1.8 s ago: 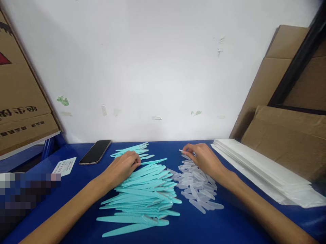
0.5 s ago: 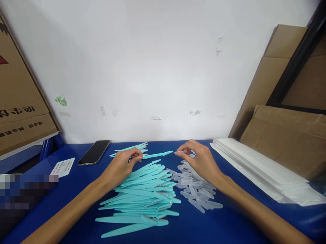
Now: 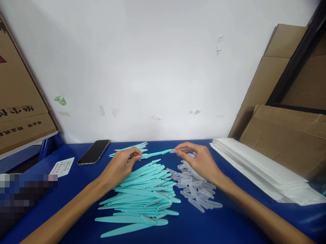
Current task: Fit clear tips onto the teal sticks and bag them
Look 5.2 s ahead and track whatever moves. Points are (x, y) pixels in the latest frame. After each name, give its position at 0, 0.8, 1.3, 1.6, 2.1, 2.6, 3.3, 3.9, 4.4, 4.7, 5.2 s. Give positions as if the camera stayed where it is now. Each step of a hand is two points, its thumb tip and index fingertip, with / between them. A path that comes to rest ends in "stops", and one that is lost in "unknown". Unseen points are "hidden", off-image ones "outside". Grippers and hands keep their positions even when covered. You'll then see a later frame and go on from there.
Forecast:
teal plastic stick: (150, 155) (150, 155) (150, 155) (150, 155) (152, 157) (150, 157) (139, 158) hidden hidden hidden hidden
clear plastic tip: (179, 151) (176, 151) (176, 150) (176, 149) (173, 155) (168, 155) (148, 156) hidden hidden hidden hidden
clear plastic tip: hidden hidden hidden hidden hidden hidden hidden hidden (188, 156) (187, 156) (182, 150)
left hand: (140, 156)/(141, 159) (140, 155)/(141, 159) (141, 157)/(143, 160) (141, 157)/(143, 159) (142, 156)/(147, 157) (142, 158)/(144, 159) (140, 160)/(140, 161) (143, 163)/(140, 167) stops
right hand: (178, 151)/(174, 151) (178, 151)/(176, 150) (178, 150)/(175, 149) (178, 149)/(176, 148) (174, 155)/(170, 152) (173, 156)/(168, 152) (184, 155)/(184, 156) (182, 157)/(182, 159) (183, 158)/(183, 159) (182, 155)/(183, 159) (180, 152)/(178, 152)

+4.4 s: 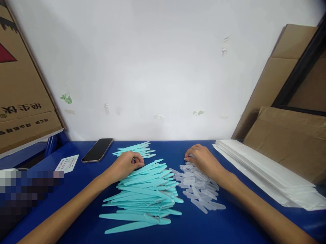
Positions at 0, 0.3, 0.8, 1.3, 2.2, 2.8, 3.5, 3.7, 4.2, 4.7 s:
teal plastic stick: (143, 167) (142, 167) (141, 164) (144, 153) (153, 159) (136, 156) hidden hidden hidden hidden
clear plastic tip: (191, 157) (190, 156) (185, 150) (181, 152) (171, 161) (150, 156) hidden hidden hidden hidden
teal plastic stick: hidden hidden hidden hidden hidden (143, 165) (143, 166) (143, 165) (144, 155) (150, 157)
clear plastic tip: hidden hidden hidden hidden (199, 153) (194, 154) (190, 150) (188, 149) (182, 155) (180, 156)
left hand: (146, 164)/(143, 167) (147, 165)/(143, 167) (146, 164)/(142, 165) (143, 153)/(143, 155) (150, 159)/(152, 159) (137, 154)/(137, 155) (143, 163)/(142, 165) (144, 163)/(142, 166) (143, 156)/(142, 158) (148, 157)/(147, 160)
right hand: (185, 158)/(186, 159) (185, 155)/(186, 159) (184, 152)/(181, 152) (180, 155)/(177, 152) (172, 166)/(167, 158) (192, 153)/(190, 153) (192, 150)/(188, 152) (193, 150)/(186, 150) (181, 155)/(177, 154) (179, 155)/(175, 154)

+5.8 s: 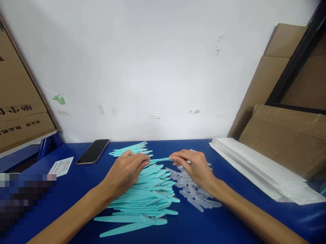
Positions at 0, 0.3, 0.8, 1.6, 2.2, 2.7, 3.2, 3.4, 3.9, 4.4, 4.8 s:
teal plastic stick: (150, 161) (150, 163) (132, 153) hidden hidden hidden hidden hidden hidden hidden hidden
clear plastic tip: (173, 159) (167, 161) (148, 149) hidden hidden hidden hidden hidden hidden hidden hidden
teal plastic stick: hidden hidden (138, 169) (137, 169) (137, 169) (138, 155) (147, 160) stops
clear plastic tip: hidden hidden hidden (193, 154) (187, 148) (175, 153) (171, 157) (169, 158) (170, 156) (170, 157) (167, 157)
left hand: (148, 162)/(149, 162) (149, 165)/(153, 163) (133, 154)/(134, 153) (138, 163)/(137, 168) (142, 166)/(140, 168) (140, 157)/(140, 159) (147, 160)/(147, 161) (147, 161)/(149, 161) stops
right hand: (173, 158)/(169, 160) (173, 159)/(167, 161) (186, 148)/(183, 148) (194, 152)/(196, 154) (188, 147)/(189, 150) (176, 153)/(172, 148) (171, 158)/(168, 157) stops

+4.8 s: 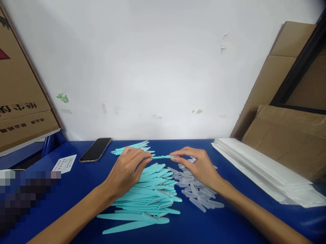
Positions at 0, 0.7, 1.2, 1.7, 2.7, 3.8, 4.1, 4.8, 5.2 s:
teal plastic stick: (150, 158) (130, 153) hidden hidden hidden hidden hidden hidden hidden
clear plastic tip: (170, 157) (145, 149) hidden hidden hidden hidden hidden hidden hidden
teal plastic stick: hidden (138, 172) (139, 171) (139, 171) (139, 170) (139, 157) (146, 160) (146, 166) (146, 165)
clear plastic tip: hidden hidden hidden hidden (200, 156) (177, 156) (173, 158) (167, 165) (164, 162)
left hand: (150, 159)/(153, 160) (130, 151)/(130, 154) (146, 167)/(143, 169) (147, 168)/(143, 171) (147, 165)/(143, 168) (142, 155)/(144, 155) (148, 161)/(154, 159) (154, 168)/(162, 166) (155, 166)/(161, 165)
right hand: (174, 159)/(170, 156) (191, 141)/(187, 139) (195, 141)/(191, 140) (199, 153)/(199, 155) (200, 156)/(199, 157) (177, 158)/(173, 155) (174, 162)/(168, 157) (171, 167)/(165, 170) (169, 167)/(163, 163)

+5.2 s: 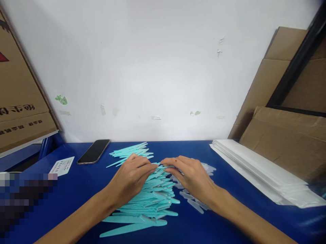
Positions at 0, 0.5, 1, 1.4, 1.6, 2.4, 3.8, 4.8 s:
teal plastic stick: (144, 167) (133, 155) hidden hidden hidden hidden hidden hidden
clear plastic tip: (161, 164) (148, 153) hidden hidden hidden hidden hidden hidden
teal plastic stick: hidden (139, 170) (140, 168) (135, 167) (135, 168) (140, 160) (149, 161) (148, 160)
clear plastic tip: hidden hidden (194, 158) (192, 157) (192, 156) (183, 151) (175, 160) (171, 157)
left hand: (153, 168)/(159, 167) (131, 155)/(133, 153) (141, 167)/(141, 168) (138, 165)/(136, 167) (136, 164)/(134, 167) (142, 160)/(144, 162) (144, 162)/(148, 163) (144, 160)/(147, 161)
right hand: (167, 169)/(161, 165) (196, 149)/(194, 151) (197, 158)/(194, 158) (194, 156)/(194, 158) (194, 156)/(194, 157) (184, 152)/(185, 155) (173, 160)/(169, 161) (176, 156)/(173, 156)

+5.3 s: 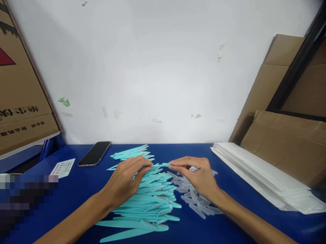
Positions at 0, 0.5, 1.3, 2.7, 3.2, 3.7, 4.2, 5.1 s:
teal plastic stick: (149, 167) (140, 159) hidden hidden hidden hidden hidden hidden
clear plastic tip: (169, 165) (156, 157) hidden hidden hidden hidden hidden hidden
teal plastic stick: hidden hidden (140, 174) (146, 164) (150, 162) (151, 165) (150, 169) (130, 159)
clear plastic tip: hidden hidden hidden (179, 161) (177, 162) (175, 166) (169, 168) (146, 156)
left hand: (148, 166)/(153, 167) (141, 159)/(145, 159) (146, 172)/(142, 174) (144, 161)/(147, 164) (145, 162)/(151, 161) (148, 165)/(154, 165) (150, 170)/(157, 169) (131, 155)/(132, 154)
right hand: (173, 166)/(169, 165) (176, 159)/(171, 158) (184, 154)/(179, 151) (179, 163)/(173, 161) (177, 163)/(171, 162) (174, 168)/(168, 166) (173, 169)/(166, 167) (178, 162)/(172, 156)

